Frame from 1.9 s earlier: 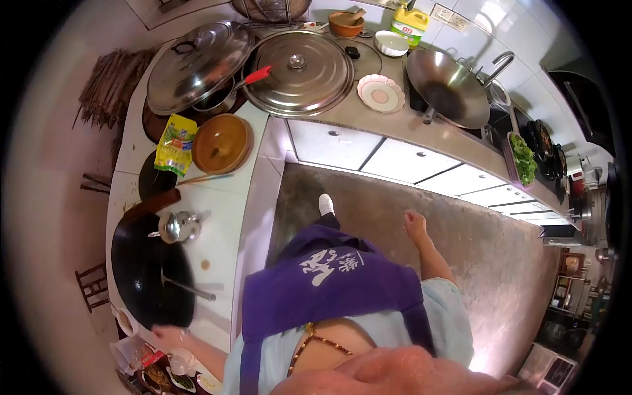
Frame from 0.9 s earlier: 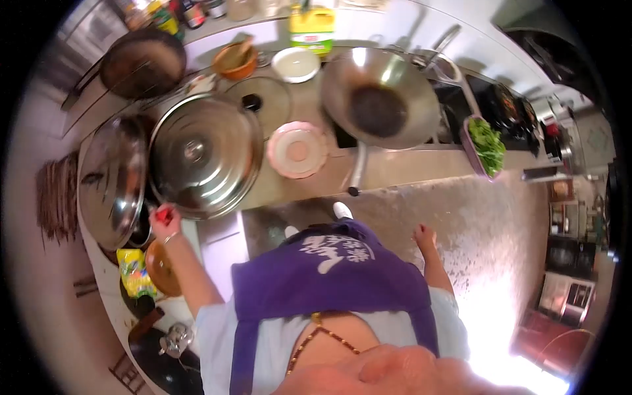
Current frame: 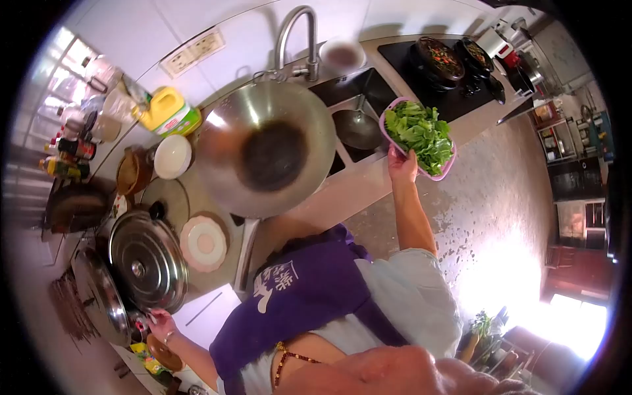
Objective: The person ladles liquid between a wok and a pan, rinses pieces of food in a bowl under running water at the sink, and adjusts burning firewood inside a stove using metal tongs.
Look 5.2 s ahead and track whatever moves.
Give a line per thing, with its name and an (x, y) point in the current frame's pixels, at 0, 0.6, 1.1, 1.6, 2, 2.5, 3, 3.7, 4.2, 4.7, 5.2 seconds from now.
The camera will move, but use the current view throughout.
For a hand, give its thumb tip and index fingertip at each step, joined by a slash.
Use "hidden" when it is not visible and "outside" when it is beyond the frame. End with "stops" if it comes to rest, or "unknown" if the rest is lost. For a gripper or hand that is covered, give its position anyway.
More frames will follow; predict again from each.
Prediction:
small metal pan with long handle: (357, 128) (357, 128) (357, 125) (354, 126) (357, 118) (343, 124) (290, 176) (221, 315) (225, 206) (259, 140) (267, 130)
left hand: (145, 317)/(149, 312) (148, 282)/(152, 279) (153, 278)/(157, 276) (159, 281)/(163, 280) (162, 273)/(165, 273) (166, 274)/(169, 275) (191, 273)/(164, 255) outside (229, 299)/(225, 301) (267, 188)/(261, 192) (275, 166)/(270, 174)
right hand: (410, 149)/(401, 143) (416, 149)/(409, 143) (370, 139)/(365, 139) (355, 139)/(353, 146) (358, 132)/(357, 134) (365, 151)/(367, 158) (329, 180)/(335, 186) (178, 323)/(195, 316) (300, 81)/(300, 82) (283, 63)/(282, 52) (271, 71)/(269, 65)

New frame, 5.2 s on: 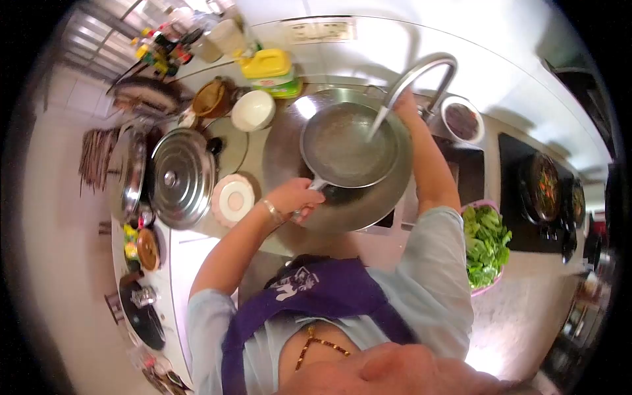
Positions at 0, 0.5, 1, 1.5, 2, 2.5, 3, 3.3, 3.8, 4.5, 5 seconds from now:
small metal pan with long handle: (349, 146) (340, 162) (336, 166) (333, 172) (249, 203) (149, 328) (141, 362) (131, 352) (121, 350) (124, 364) (123, 365)
long metal spatula: (156, 326) (156, 326) (156, 326) (156, 326) (156, 326) (156, 326) (156, 326) (156, 326) (146, 323) (141, 317) hidden
left hand: (324, 197)/(315, 199) (333, 206)/(328, 210) (334, 209)/(327, 211) (331, 210)/(324, 211) (264, 240)/(258, 247) (174, 345)/(175, 347) (154, 365)/(155, 365) (144, 356)/(147, 357) (138, 360)/(139, 363) (137, 370)/(140, 371) (136, 370)/(139, 371)
right hand: (390, 88)/(393, 81) (378, 116)/(374, 104) (385, 98)/(389, 95) (405, 105)/(398, 95) (415, 112)/(409, 96) (223, 196)/(215, 181) (173, 316)/(169, 312) (168, 335)/(170, 331) (145, 332)/(145, 331) (139, 326)/(139, 323) (132, 313)/(131, 311)

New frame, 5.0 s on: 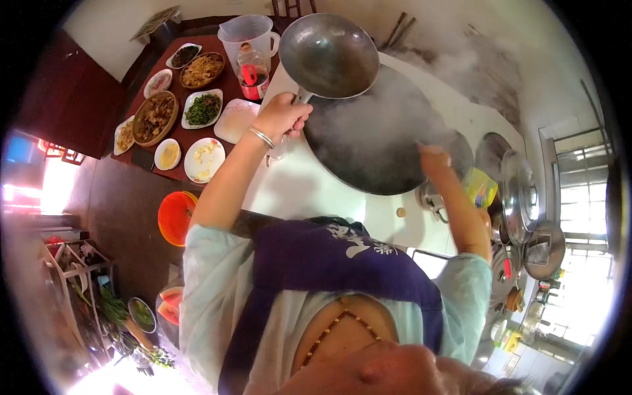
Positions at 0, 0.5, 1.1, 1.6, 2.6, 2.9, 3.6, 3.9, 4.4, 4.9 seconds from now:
long metal spatula: hidden hidden (419, 165) (373, 137) (429, 160) (396, 124) (384, 128) (420, 168) (377, 130) (397, 160)
left hand: (311, 109)/(302, 112) (299, 110)/(289, 112) (308, 107)/(297, 110) (312, 110)/(302, 110) (306, 108)/(297, 110) (300, 103)/(292, 106) (302, 92)/(293, 95) (301, 98)/(295, 101) (306, 96)/(299, 100) (310, 102)/(303, 103)
right hand: (427, 155)/(425, 149) (445, 151)/(436, 141) (455, 164)/(447, 157) (380, 169)/(381, 155) (456, 155)/(454, 154) (428, 144)/(424, 136) (419, 148)/(415, 138) (461, 162)/(453, 159) (398, 168)/(396, 152) (451, 183)/(438, 170)

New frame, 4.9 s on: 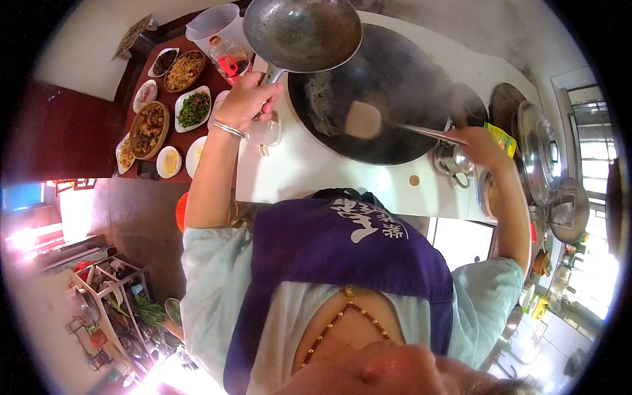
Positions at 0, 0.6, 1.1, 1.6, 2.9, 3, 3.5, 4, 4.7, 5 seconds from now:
small metal pan with long handle: (302, 33) (308, 30) (298, 40) (290, 40) (285, 46) (284, 47) (289, 52) (288, 54) (281, 64) (283, 62)
long metal spatula: (400, 126) (376, 93) (428, 133) (368, 99) (384, 136) (389, 124) (428, 116) (421, 89) (427, 123) (376, 102)
left hand: (280, 86)/(274, 89) (287, 82)/(280, 88) (274, 96)/(267, 101) (265, 96)/(261, 98) (262, 98)/(256, 100) (261, 98)/(256, 101) (266, 103)/(259, 106) (269, 109)/(263, 113) (265, 121)/(265, 121) (270, 120)/(271, 119)
right hand: (463, 148)/(446, 134) (410, 114)/(402, 105) (478, 129)/(470, 128) (376, 137)/(377, 121) (400, 157)/(406, 146) (400, 145)/(406, 134) (468, 113)/(458, 112) (450, 89)/(449, 85) (470, 115)/(463, 112) (411, 123)/(404, 113)

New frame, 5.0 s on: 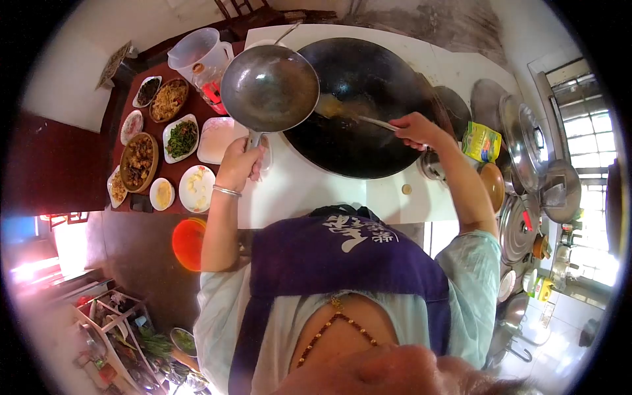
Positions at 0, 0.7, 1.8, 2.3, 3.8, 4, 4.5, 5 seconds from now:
small metal pan with long handle: (270, 89) (321, 81) (340, 144) (329, 148) (324, 129) (321, 132) (324, 127) (325, 117)
long metal spatula: (362, 118) (423, 107) (384, 99) (420, 139) (412, 132) (421, 142) (356, 93) (368, 90)
left hand: (262, 148)/(263, 147) (310, 109)/(302, 107) (326, 183)/(318, 184) (314, 193)/(309, 194) (317, 170)/(311, 175) (316, 176)/(310, 180) (318, 171)/(310, 172) (319, 156)/(313, 158)
right hand: (399, 135)/(391, 126) (458, 147)/(453, 134) (414, 120)/(409, 114) (455, 141)/(447, 138) (445, 141)/(438, 138) (457, 143)/(452, 146) (388, 128)/(383, 116) (430, 137)/(420, 123)

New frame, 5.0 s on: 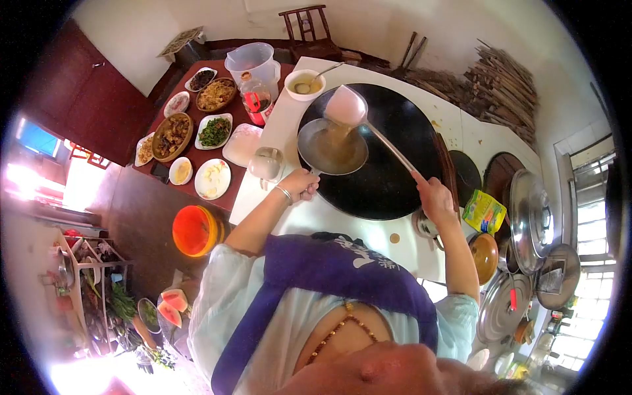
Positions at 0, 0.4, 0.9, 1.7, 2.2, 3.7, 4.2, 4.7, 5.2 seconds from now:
small metal pan with long handle: (333, 148) (330, 164) (321, 194) (321, 184) (325, 176) (306, 209) (305, 207) (300, 210) (307, 204)
long metal spatula: (376, 134) (409, 186) (385, 144) (420, 178) (372, 136) (377, 147) (378, 161) (388, 179) (420, 171)
left hand: (318, 180)/(312, 181) (307, 202)/(303, 203) (289, 233)/(292, 228) (290, 226)/(295, 219) (295, 218)/(296, 218) (280, 259)/(281, 253) (282, 257)/(281, 253) (278, 260)/(278, 255) (285, 254)/(286, 243)
right hand: (423, 189)/(416, 174) (451, 193)/(441, 188) (412, 166)/(405, 159) (456, 173)/(451, 172) (394, 173)/(391, 160) (409, 160)/(415, 160) (411, 172)/(407, 174) (426, 180)/(418, 179) (448, 163)/(446, 162)

